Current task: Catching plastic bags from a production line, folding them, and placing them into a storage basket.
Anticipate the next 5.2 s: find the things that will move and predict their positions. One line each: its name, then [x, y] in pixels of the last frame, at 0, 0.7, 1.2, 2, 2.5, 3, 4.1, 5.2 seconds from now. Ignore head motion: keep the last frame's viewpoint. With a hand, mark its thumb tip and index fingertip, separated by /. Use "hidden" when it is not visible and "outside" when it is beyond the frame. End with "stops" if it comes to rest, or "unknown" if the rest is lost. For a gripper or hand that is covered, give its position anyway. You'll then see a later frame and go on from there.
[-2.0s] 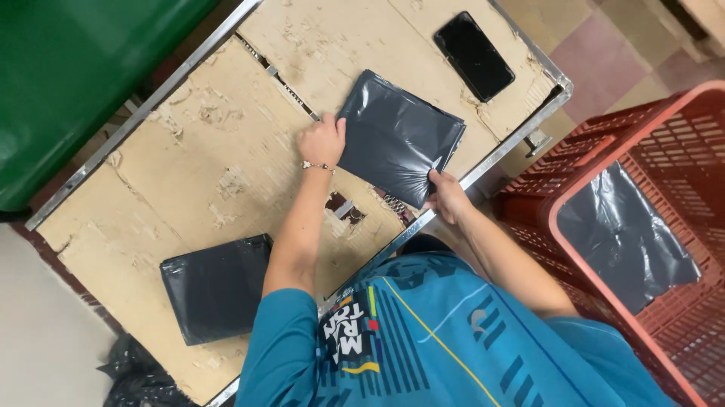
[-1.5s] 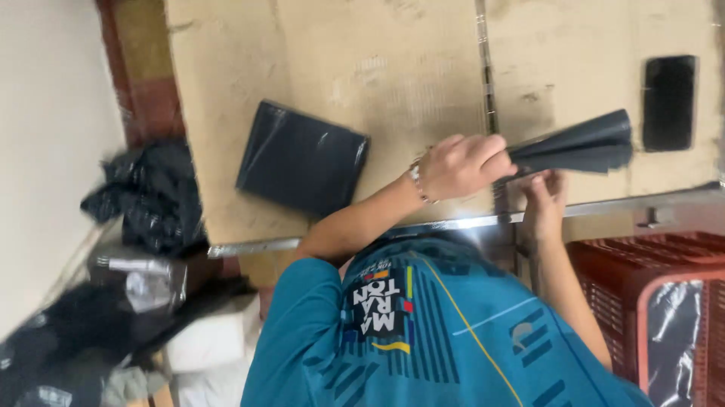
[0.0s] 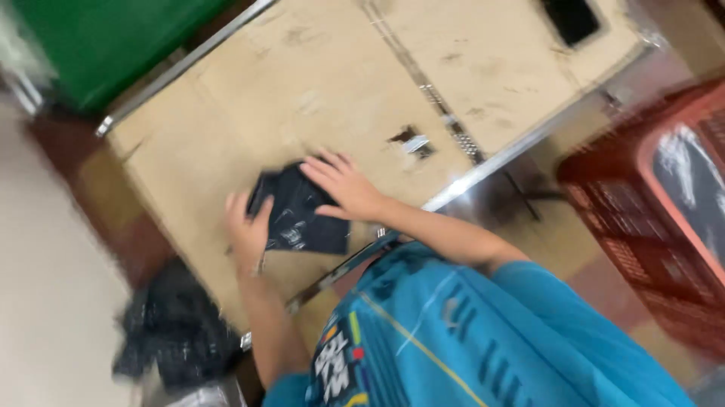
black plastic bag bundle: [301, 210] outside [667, 180] hidden hidden hidden hidden hidden
black plastic bag bundle: [299, 217] outside [635, 190] hidden hidden hidden hidden hidden
black plastic bag bundle: hidden hidden hidden hidden outside outside [263, 236] [216, 154]
black plastic bag bundle: hidden hidden hidden hidden outside outside [377, 40] [377, 40]
left hand: [271, 199]/[251, 190] [377, 161]/[374, 148] [399, 140]/[400, 138] [306, 126]/[305, 125] [190, 77]/[198, 80] [150, 82]/[177, 92] [238, 314]/[231, 310] [225, 259]/[211, 261]
right hand: [314, 215]/[303, 167] outside [665, 207]/[668, 206] outside outside outside [376, 190]/[369, 183] [335, 150]/[339, 120]

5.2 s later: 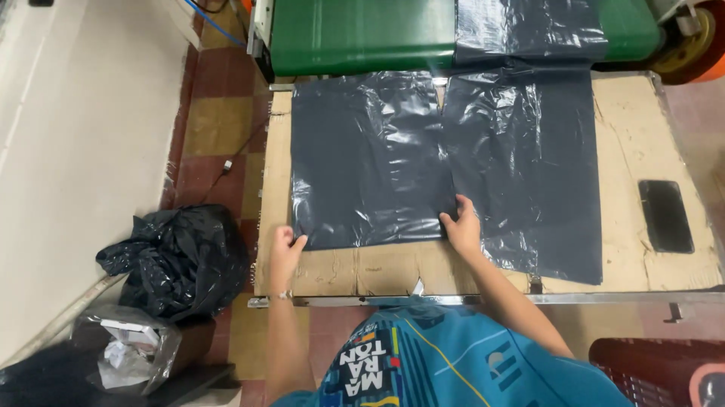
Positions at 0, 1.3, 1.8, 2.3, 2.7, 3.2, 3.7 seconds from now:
black plastic bag bundle: [368, 162] [371, 201] [370, 222] [369, 223] [376, 222] [389, 232] [368, 231]
black plastic bag bundle: [527, 153] [527, 153] [527, 153] [527, 153] [527, 153] [527, 153] [527, 179]
left hand: [305, 237]/[291, 231] [282, 170]/[328, 169] [301, 203]/[290, 194] [368, 226]/[346, 197] [331, 280]/[325, 280] [316, 208]/[328, 210] [329, 208]/[315, 191]
right hand: [443, 214]/[458, 196] [413, 169]/[417, 164] [434, 255]/[428, 243] [382, 219]/[389, 186] [358, 295]/[351, 252] [416, 263]/[411, 271] [559, 240]/[576, 235]

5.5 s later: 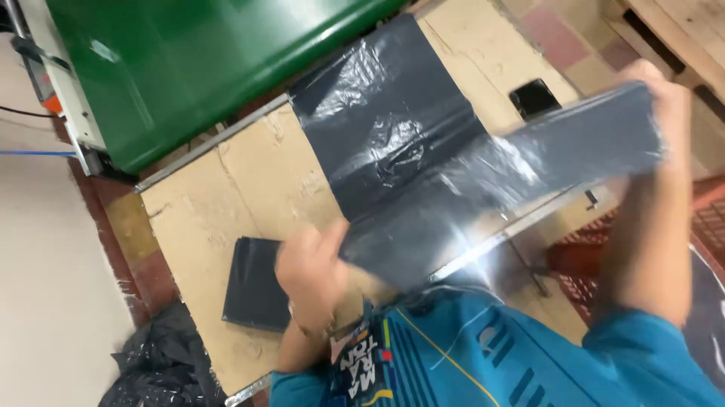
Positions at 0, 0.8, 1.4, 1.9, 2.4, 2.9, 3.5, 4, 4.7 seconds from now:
black plastic bag bundle: [256, 283] [256, 283] [256, 283] [256, 283] [256, 283] [256, 283] [256, 283] [256, 283] [281, 288]
black plastic bag bundle: [442, 164] [380, 127] [377, 117] [414, 164] [414, 160] [436, 169] [462, 158] [474, 171] [280, 284]
left hand: [323, 276]/[345, 219] [308, 120]/[292, 122] [399, 136]/[388, 117] [296, 153]/[319, 150] [370, 208]/[358, 202] [430, 226]/[423, 228] [414, 148]/[400, 151] [434, 190]/[422, 191] [236, 278]/[230, 287]

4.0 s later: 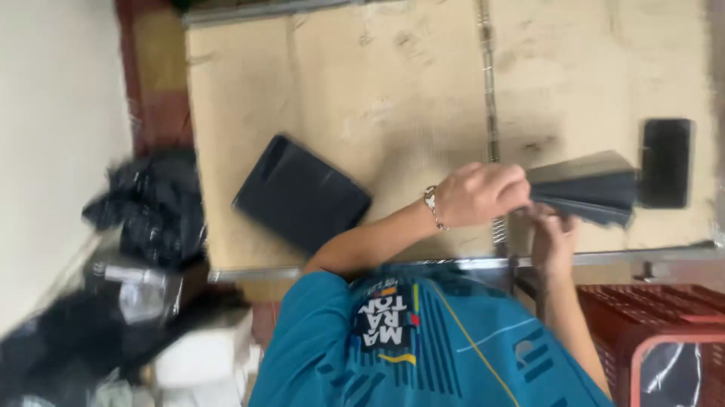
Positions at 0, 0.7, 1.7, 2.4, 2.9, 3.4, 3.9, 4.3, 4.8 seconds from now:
black plastic bag bundle: [301, 194] [308, 196] [307, 213] outside [629, 339] [618, 336] hidden hidden hidden
black plastic bag bundle: [580, 190] [310, 189] [313, 204] outside [635, 342] [624, 340] [660, 364] stops
left hand: [531, 193]/[514, 185] [259, 168]/[249, 173] [304, 169]/[297, 153] [495, 245]/[494, 245] [492, 218]/[492, 218] [487, 227]/[486, 225] [420, 199]/[416, 194] [328, 119]/[328, 117] [278, 12]/[293, 15]
right hand: [536, 207]/[546, 203] [334, 215]/[335, 205] [329, 224]/[339, 178] outside [647, 368]/[643, 369] [636, 364]/[634, 368] outside [593, 175]/[601, 168] outside

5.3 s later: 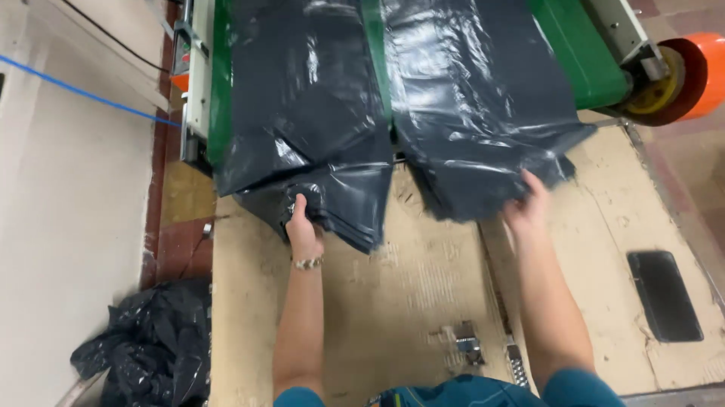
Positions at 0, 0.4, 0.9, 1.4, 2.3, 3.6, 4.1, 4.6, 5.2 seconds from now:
black plastic bag bundle: [308, 119] [320, 261] [332, 256] [343, 269] [336, 300] [325, 307] [325, 240] [328, 243] [335, 295]
black plastic bag bundle: [476, 102] [518, 191] stops
left hand: [301, 191]/[303, 200] [317, 375]/[323, 372] [299, 237]/[282, 218] [316, 322]/[306, 323] [376, 393]/[373, 382] [173, 283]/[184, 265] [247, 246]/[242, 250] [315, 247]/[317, 241] [268, 278]/[257, 268]
right hand: [523, 163]/[521, 167] [488, 341]/[436, 340] [421, 344]/[436, 311] [422, 338]/[433, 328] [425, 329]/[442, 321] [448, 250]/[449, 252] [369, 167]/[384, 161] [356, 168]/[362, 156] [414, 311]/[406, 314]

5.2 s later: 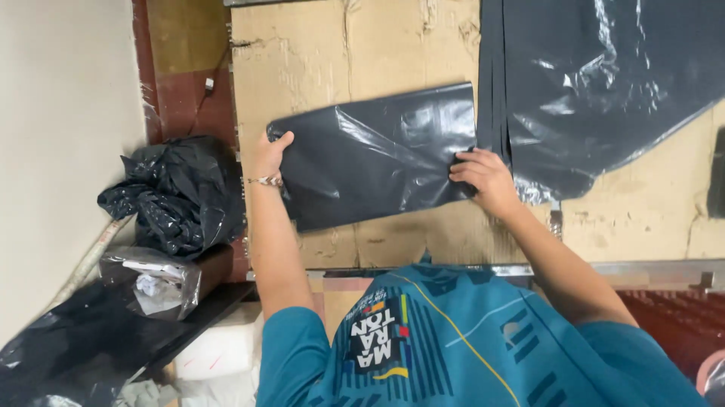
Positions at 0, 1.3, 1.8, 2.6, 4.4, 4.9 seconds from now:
black plastic bag bundle: [374, 156] [405, 169] [343, 169] stops
black plastic bag bundle: [595, 85] [595, 85] [557, 73] [554, 67] [613, 125] [546, 90]
left hand: [297, 134]/[283, 122] [356, 157]/[343, 161] [416, 149]/[411, 142] [476, 144]/[468, 145] [501, 136]/[510, 124] [506, 58]/[502, 19]
right hand: [462, 177]/[452, 180] [441, 201]/[430, 204] [723, 112]/[719, 112] outside outside [694, 7]/[701, 18]

